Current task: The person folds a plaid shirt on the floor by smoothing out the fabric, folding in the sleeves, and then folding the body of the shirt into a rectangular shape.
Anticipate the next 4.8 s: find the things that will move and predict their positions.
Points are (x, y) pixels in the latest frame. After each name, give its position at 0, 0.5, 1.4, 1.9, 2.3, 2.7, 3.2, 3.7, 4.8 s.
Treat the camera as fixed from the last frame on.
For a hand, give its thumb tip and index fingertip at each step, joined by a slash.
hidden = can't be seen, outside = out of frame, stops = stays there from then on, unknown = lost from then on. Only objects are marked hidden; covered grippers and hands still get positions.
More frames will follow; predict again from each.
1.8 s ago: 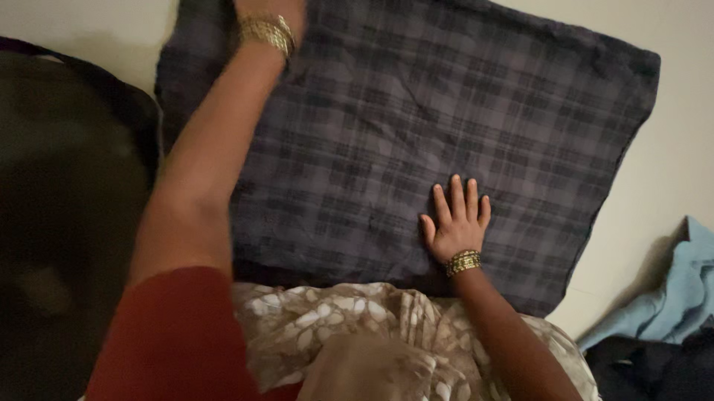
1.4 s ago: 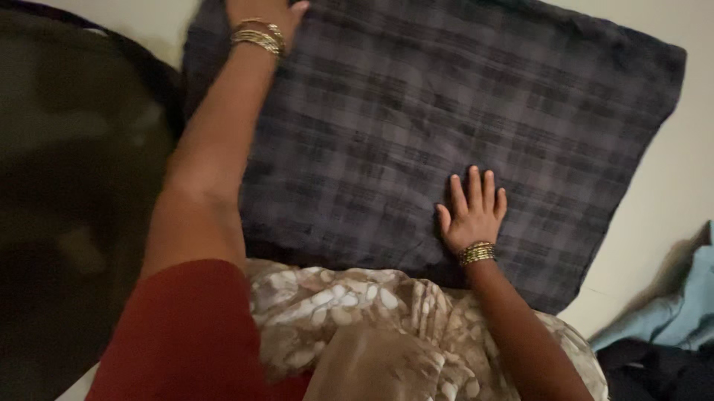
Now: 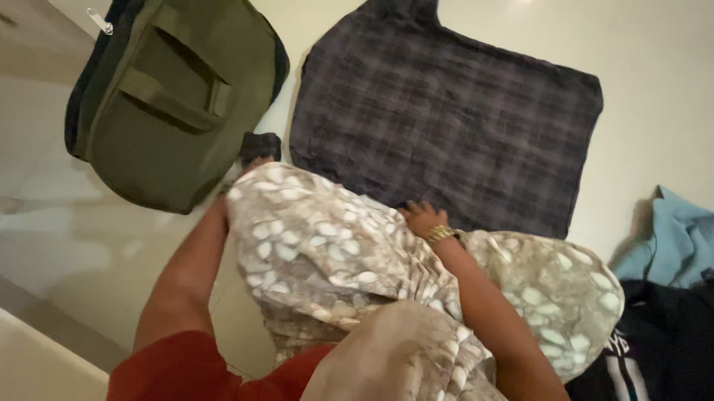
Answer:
left hand: (268, 194)/(281, 171) (275, 203)/(277, 192) (373, 158)/(369, 150) (363, 173)/(361, 160) (394, 137)/(383, 124) (359, 115)/(338, 99) (415, 154)/(396, 130) (340, 127)/(305, 124) (344, 161)/(360, 139)
right hand: (408, 219)/(404, 210) (406, 256)/(402, 249) (495, 217)/(548, 202) (512, 194)/(561, 197) (396, 169)/(405, 145) (513, 169)/(537, 155) (458, 176)/(483, 162) (507, 196)/(535, 203) (452, 175)/(469, 161)

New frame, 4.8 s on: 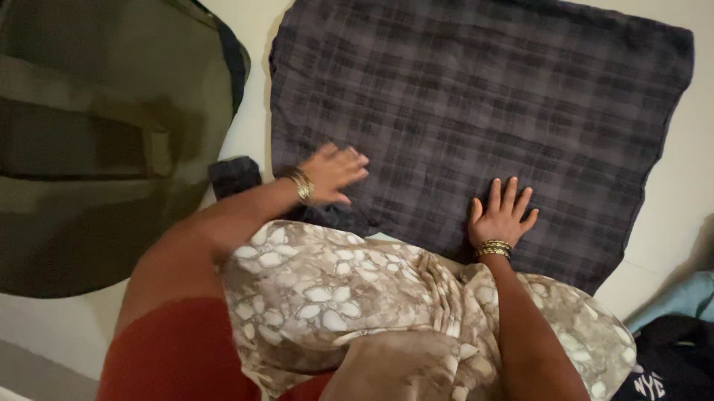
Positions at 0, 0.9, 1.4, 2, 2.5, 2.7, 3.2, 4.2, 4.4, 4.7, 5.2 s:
left hand: (340, 192)/(359, 161) (331, 207)/(329, 184) (326, 201)/(317, 193) (324, 199)/(316, 197) (324, 204)/(315, 201) (323, 205)/(314, 200) (319, 206)/(311, 198) (363, 117)/(352, 79) (353, 107)/(333, 70) (349, 103)/(333, 67) (435, 179)/(426, 137)
right hand: (476, 201)/(497, 181) (454, 185)/(460, 168) (353, 112)/(347, 86) (320, 132)/(311, 110) (299, 143)/(284, 119) (312, 87)/(314, 56) (460, 130)/(474, 101) (527, 166)/(558, 151) (518, 151)/(545, 130) (598, 175)/(630, 167) (437, 190)/(449, 163)

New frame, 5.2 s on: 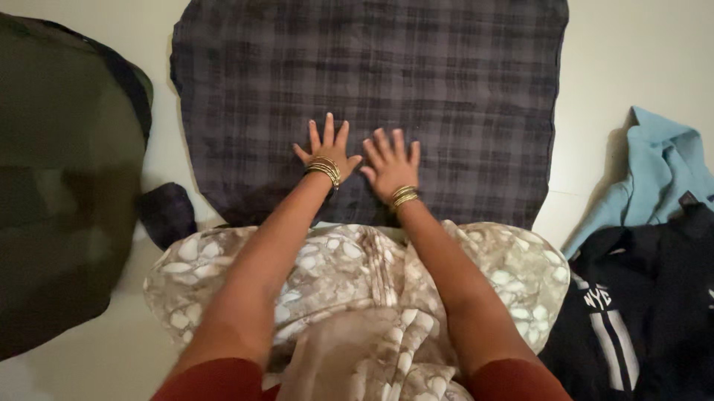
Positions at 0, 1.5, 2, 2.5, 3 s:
right hand: (367, 166)/(372, 139) (375, 97)/(385, 64) outside (472, 96)/(488, 72) (478, 115)/(506, 96)

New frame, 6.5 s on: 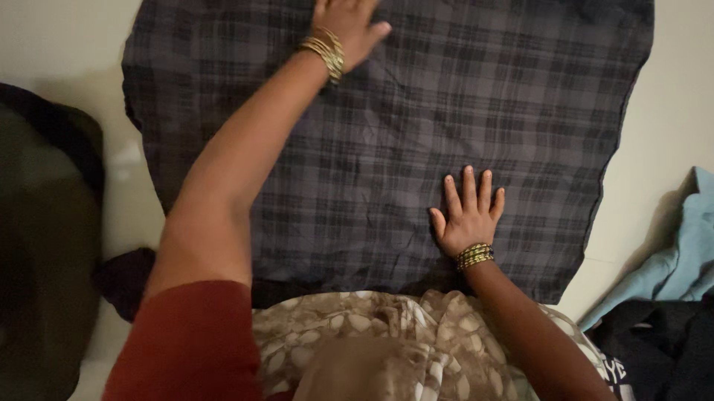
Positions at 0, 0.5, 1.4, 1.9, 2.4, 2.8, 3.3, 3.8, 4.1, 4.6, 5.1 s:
dark plaid shirt: (385, 125) (385, 125) (385, 125) (385, 125) (385, 125) (400, 197) (397, 196) (386, 174) (384, 150) (408, 167) (411, 174)
right hand: (432, 208)/(448, 178) (434, 206)/(450, 176) (437, 207)/(453, 176) (397, 268)/(404, 233) (556, 278)/(574, 274) (530, 294)/(542, 293) (555, 302)/(564, 305) (586, 272)/(582, 264) (580, 246)/(577, 240) (564, 246)/(577, 231) (487, 289)/(506, 253)

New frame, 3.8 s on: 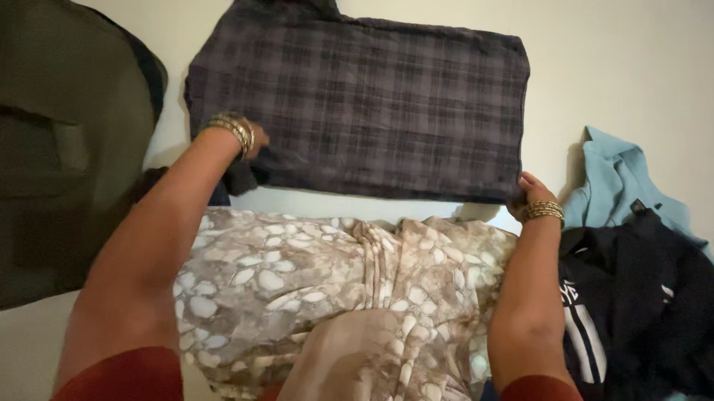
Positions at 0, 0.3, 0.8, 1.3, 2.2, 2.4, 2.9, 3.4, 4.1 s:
dark plaid shirt: (357, 109) (355, 101) (377, 107) (382, 111) (380, 114) (376, 114) (369, 107) (372, 113) (380, 111)
left hand: (247, 152)/(265, 143) (259, 109)/(260, 99) (252, 121)/(235, 99) (230, 168)/(228, 161) (226, 114)/(215, 107) (230, 139)/(221, 119) (214, 140)/(205, 138) (243, 112)/(224, 112) (234, 80)/(223, 78)
right hand: (521, 176)/(518, 172) (513, 159)/(511, 157) (499, 154)/(506, 143) (450, 207)/(461, 178) (444, 201)/(456, 180) (447, 195)/(458, 182) (456, 184)/(483, 167) (380, 151)/(385, 136) (307, 102)/(311, 94)

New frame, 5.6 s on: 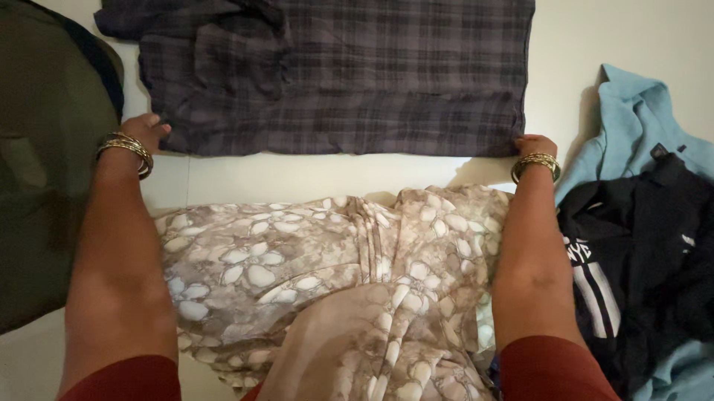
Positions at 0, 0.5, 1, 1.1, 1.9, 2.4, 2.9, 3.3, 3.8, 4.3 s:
dark plaid shirt: (335, 67) (346, 72) (338, 73) (340, 67) (346, 48) (331, 53) (349, 66) (348, 73) (355, 70) (354, 84)
left hand: (169, 131)/(157, 123) (163, 139)/(155, 130) (165, 107)/(150, 103) (212, 94)/(202, 87) (267, 57)/(266, 57) (334, 106)/(331, 100) (315, 144)/(294, 109) (337, 169)/(340, 157) (329, 161)/(330, 157) (342, 158)/(342, 153)
right hand: (517, 139)/(522, 138) (507, 157)/(528, 165) (510, 141)/(526, 132) (507, 126)/(517, 109) (501, 88)/(511, 81) (352, 126)/(350, 115) (502, 153)/(527, 132) (511, 151)/(508, 155) (535, 147)/(536, 145) (450, 150)/(448, 149)

